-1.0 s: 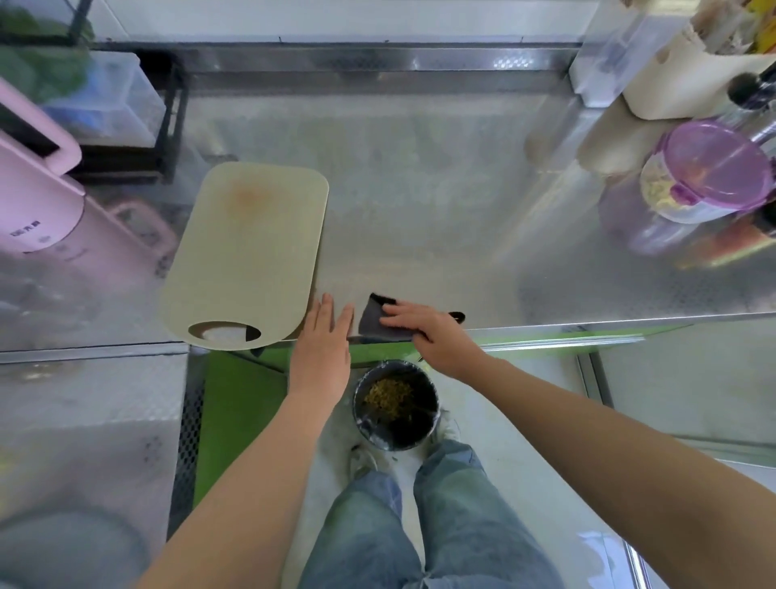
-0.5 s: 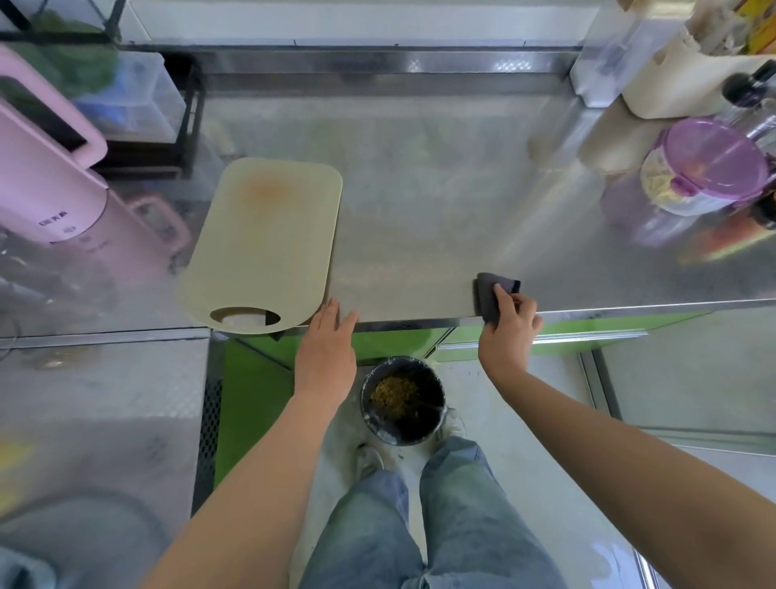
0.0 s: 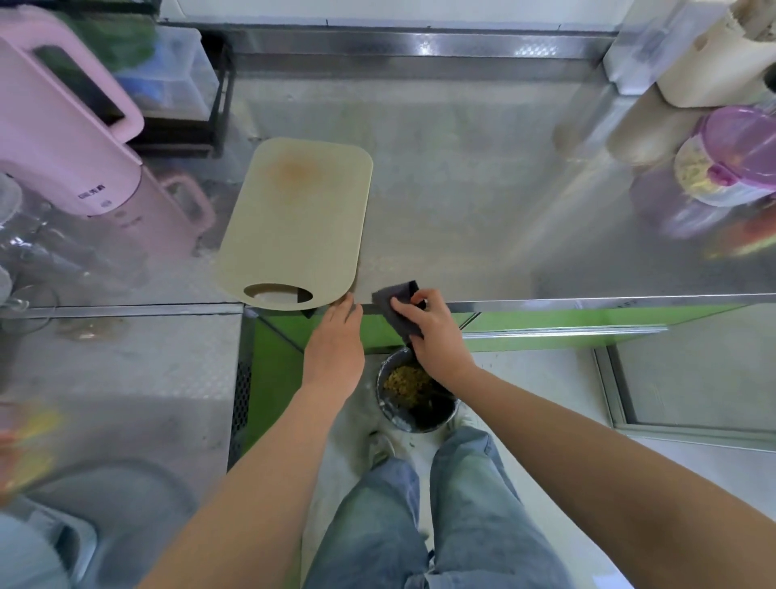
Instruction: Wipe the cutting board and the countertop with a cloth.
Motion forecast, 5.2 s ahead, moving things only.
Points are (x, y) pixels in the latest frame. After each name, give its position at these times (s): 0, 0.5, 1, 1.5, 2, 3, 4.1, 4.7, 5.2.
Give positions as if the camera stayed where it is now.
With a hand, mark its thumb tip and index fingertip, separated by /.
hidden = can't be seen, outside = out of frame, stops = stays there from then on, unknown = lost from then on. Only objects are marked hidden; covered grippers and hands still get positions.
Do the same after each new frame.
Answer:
grey and rust-red cloth with black trim: (399, 308) (434, 359) (486, 377) (518, 391) (551, 376) (556, 386) outside hidden hidden
left hand: (345, 328)/(355, 292) (357, 332)/(366, 308) (502, 381)/(485, 349) (473, 367)/(494, 355) (491, 371)/(494, 360) (537, 350)/(527, 358) outside unknown
right hand: (414, 330)/(394, 304) (454, 355)/(435, 342) (489, 351)/(471, 357) (542, 394)/(534, 368) (552, 347)/(595, 368) (563, 333)/(568, 336) outside unknown

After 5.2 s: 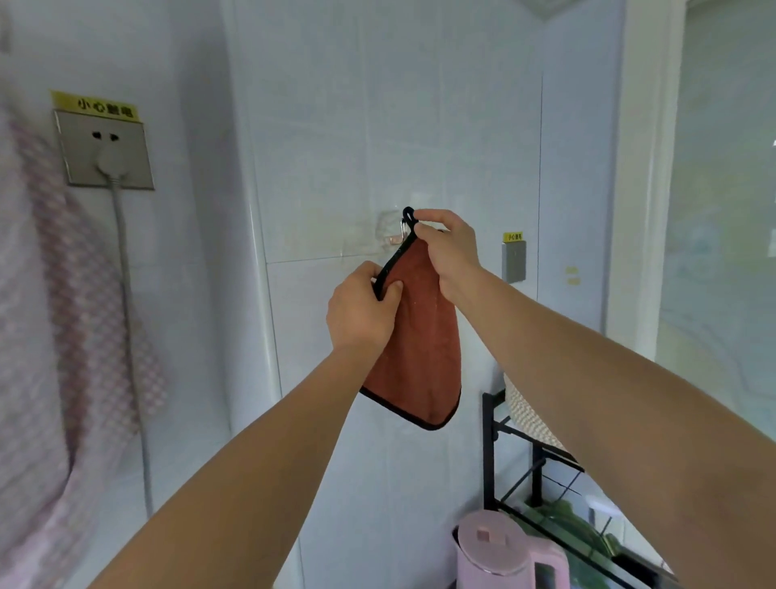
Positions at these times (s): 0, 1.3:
grey and rust-red cloth with black trim: (416, 334) (418, 369)
left hand: (395, 276)/(388, 280) (398, 402)/(391, 411)
right hand: (416, 229)/(412, 217) (417, 347)/(417, 347)

